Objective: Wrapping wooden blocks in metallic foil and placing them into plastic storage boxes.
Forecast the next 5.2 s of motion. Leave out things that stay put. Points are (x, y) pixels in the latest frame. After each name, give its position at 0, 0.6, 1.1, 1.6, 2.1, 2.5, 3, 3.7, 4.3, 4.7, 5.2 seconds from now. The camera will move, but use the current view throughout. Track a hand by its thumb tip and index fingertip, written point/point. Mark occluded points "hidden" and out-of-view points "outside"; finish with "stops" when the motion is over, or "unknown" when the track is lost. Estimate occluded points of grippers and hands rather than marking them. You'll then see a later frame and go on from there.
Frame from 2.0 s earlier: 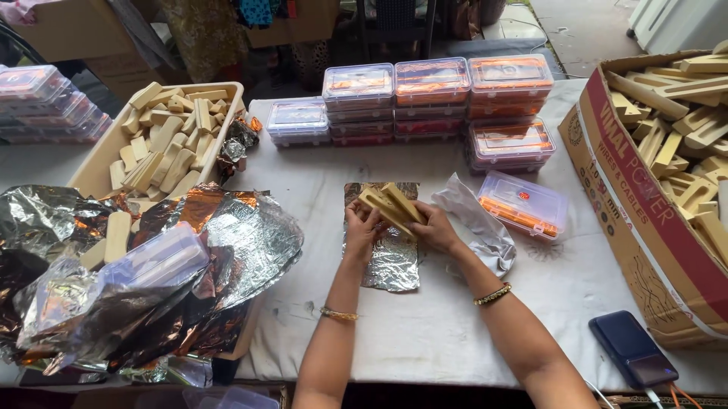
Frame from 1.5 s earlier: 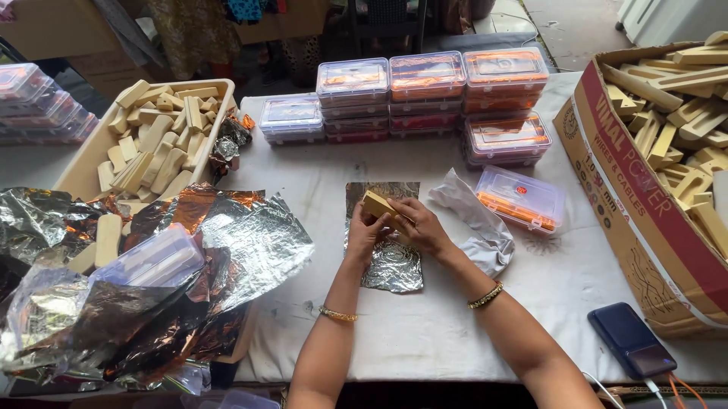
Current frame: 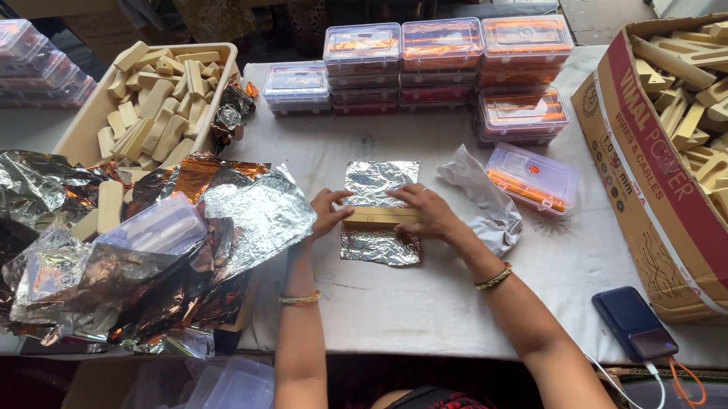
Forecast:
orange and silver foil wrapper: (381, 206) (381, 206) (382, 189) (384, 194) (383, 190) (381, 188) (384, 189) (383, 189) (379, 182) (378, 177) (385, 183)
left hand: (354, 210)/(352, 193) (351, 220)/(354, 196) (353, 216)/(363, 204) (360, 209)/(357, 207) (358, 206)/(357, 203) (354, 205)/(357, 204) (357, 206)/(357, 202) (361, 216)/(354, 201) (358, 200)/(355, 188) (376, 205)/(383, 197) (377, 190)/(377, 186)
right hand: (395, 232)/(384, 193) (415, 244)/(402, 228) (410, 224)/(408, 220) (409, 202)/(413, 192) (412, 202)/(413, 199) (401, 216)/(398, 203) (407, 223)/(406, 204) (407, 210)/(413, 198) (405, 197)/(412, 196) (402, 196)/(413, 179) (407, 198)/(403, 184)

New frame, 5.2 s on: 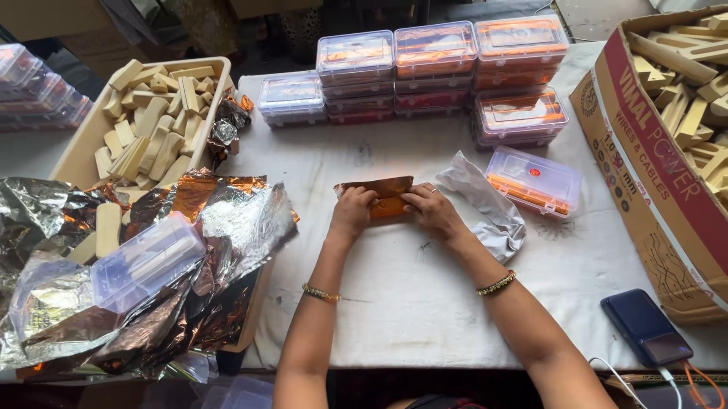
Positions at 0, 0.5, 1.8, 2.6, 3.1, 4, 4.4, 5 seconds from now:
left hand: (376, 200)/(375, 196) (388, 208)/(376, 196) (387, 212)/(383, 198) (370, 211)/(374, 205) (371, 210)/(375, 206) (370, 212)/(374, 204) (362, 210)/(362, 203) (354, 210)/(361, 200)
right hand: (405, 207)/(401, 193) (400, 205)/(399, 187) (396, 195)/(394, 190) (409, 209)/(412, 204) (418, 201)/(419, 197) (420, 202)/(420, 202) (419, 200)/(415, 192) (423, 203)/(414, 189)

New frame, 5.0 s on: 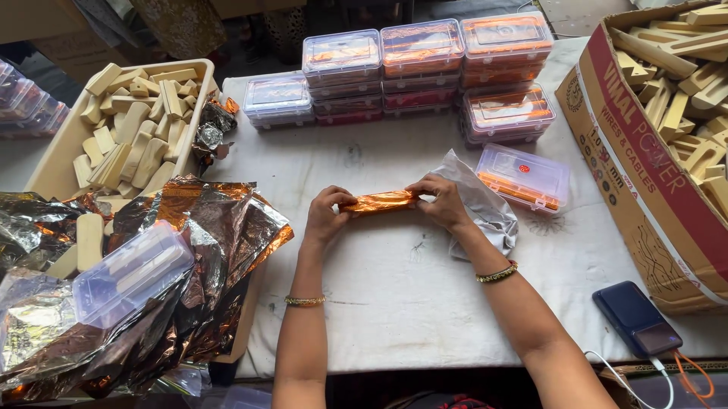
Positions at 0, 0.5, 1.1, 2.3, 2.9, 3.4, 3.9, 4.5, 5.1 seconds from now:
orange and silver foil wrapper: (380, 201) (380, 198) (379, 205) (392, 197) (530, 148) (584, 139) (547, 168) (505, 163) (506, 173)
clear plastic box with red sticker: (522, 178) (522, 178) (522, 178) (522, 178) (522, 178) (540, 171) (529, 171) (524, 165) (521, 172)
left hand: (347, 211)/(354, 200) (356, 207)/(354, 201) (354, 200)/(353, 200) (375, 204)/(374, 189) (475, 186)/(463, 129) (486, 176)/(495, 155) (497, 131)/(503, 127) (497, 130)/(501, 123) (493, 189)/(468, 146)
right hand: (416, 201)/(406, 188) (413, 196)/(411, 192) (400, 212)/(406, 200) (407, 206)/(408, 186) (540, 167)/(545, 147) (581, 158)/(602, 137) (553, 176)/(562, 153) (520, 168)/(521, 154) (513, 177)/(511, 166)

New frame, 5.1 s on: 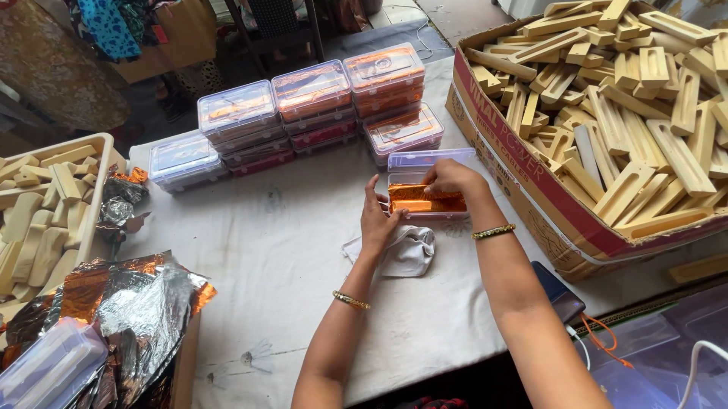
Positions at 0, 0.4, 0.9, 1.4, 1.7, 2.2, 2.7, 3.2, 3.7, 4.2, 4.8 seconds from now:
orange and silver foil wrapper: (419, 193) (417, 196) (421, 193) (436, 193) (454, 187) (454, 187) hidden hidden hidden hidden hidden
clear plastic box with red sticker: (429, 191) (429, 194) (431, 194) (446, 193) stops
white cloth: (404, 251) (404, 251) (404, 251) (404, 251) (410, 253) (420, 253) stops
pale whitish wooden block: (588, 156) (588, 156) (588, 156) (588, 156) (588, 156) (588, 156) (588, 156) (588, 156) (588, 156) (587, 151) (428, 129)
left hand: (408, 212)/(375, 177) (407, 212)/(377, 181) (408, 209)/(382, 185) (420, 222)/(406, 194) (396, 254)/(391, 237) (369, 236)/(374, 222) (312, 226)/(314, 220) (313, 230)/(316, 223) (315, 231)/(317, 224) (318, 231)/(319, 222) (308, 228)/(313, 222)
right hand: (427, 195)/(424, 185) (424, 192)/(425, 185) (443, 188)/(435, 175) (444, 188)/(442, 181) (409, 197)/(406, 189) (380, 218)/(373, 204) (593, 115)/(603, 97) (583, 150)/(592, 123) (588, 149)/(595, 128) (579, 150)/(597, 133) (446, 128)/(459, 111)

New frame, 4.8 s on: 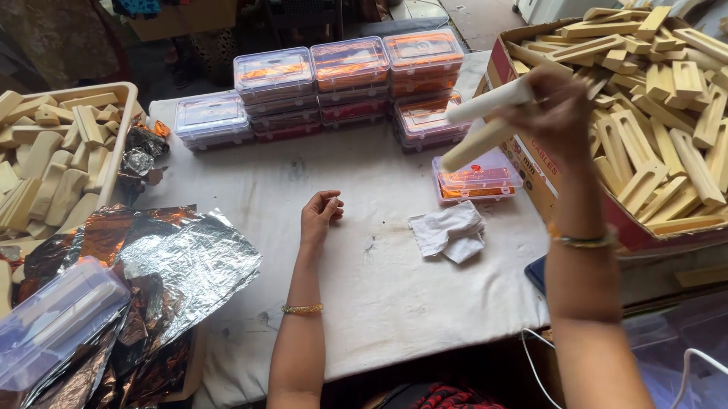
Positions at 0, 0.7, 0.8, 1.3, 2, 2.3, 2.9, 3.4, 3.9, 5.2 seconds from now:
white cloth: (448, 232) (448, 232) (444, 231) (426, 223) (422, 233) (350, 173) (336, 175) (313, 185) (361, 163) (375, 178)
pale whitish wooden block: (491, 101) (361, 201) (360, 200) (350, 198) (352, 198) (345, 193) (325, 169) (313, 171) (351, 185) (353, 199)
yellowish wooden block: (478, 144) (361, 209) stops
left hand: (336, 198)/(341, 194) (341, 214)/(341, 196) (340, 212)/(341, 199) (322, 202)/(324, 197) (344, 215)/(345, 190) (354, 198)/(351, 180) (332, 189)/(323, 170) (289, 196)/(309, 175) (357, 202)/(345, 189) (347, 197)/(354, 179)
right hand: (498, 107)/(513, 92) (415, 212)/(419, 190) (441, 237)/(439, 206) (424, 224)/(417, 211) (435, 237)/(421, 224) (354, 206)/(351, 183) (340, 190)/(332, 182) (321, 215)/(309, 192) (349, 188)/(363, 151) (379, 172)/(371, 164)

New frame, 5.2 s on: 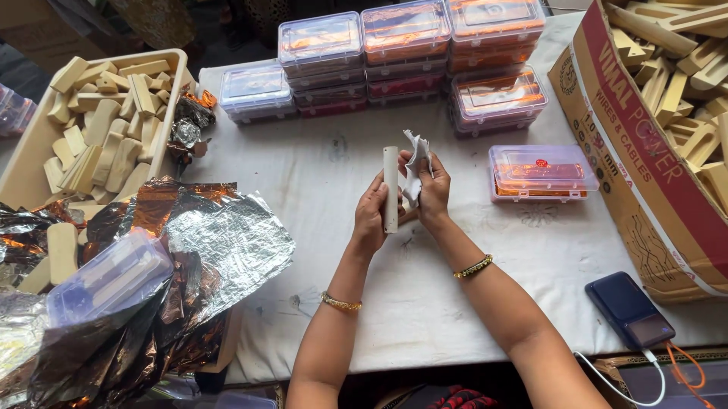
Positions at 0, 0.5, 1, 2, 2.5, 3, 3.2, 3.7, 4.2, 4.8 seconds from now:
white cloth: (416, 166) (386, 176) (400, 156) (362, 197) (391, 172) (361, 193) (411, 170) (422, 161) (375, 207) (360, 229)
pale whitish wooden block: (390, 189) (374, 174) (395, 164) (343, 169) (389, 168) (348, 170) (404, 189) (406, 188) (354, 172) (319, 176)
left hand: (384, 184)/(393, 165) (366, 181)/(371, 158) (394, 184)/(403, 167) (343, 175)/(345, 157) (383, 181)/(380, 156) (344, 178)/(340, 160) (396, 186)/(394, 165) (423, 217)/(409, 170) (363, 179)/(343, 160) (319, 184)/(306, 168)
right hand: (421, 157)/(414, 147) (387, 190)/(384, 166) (397, 178)/(400, 151) (368, 200)/(362, 186) (392, 175)/(392, 155) (365, 198)/(365, 191) (414, 160)/(414, 157) (433, 155)/(412, 151) (372, 193)/(359, 188) (356, 205)/(344, 194)

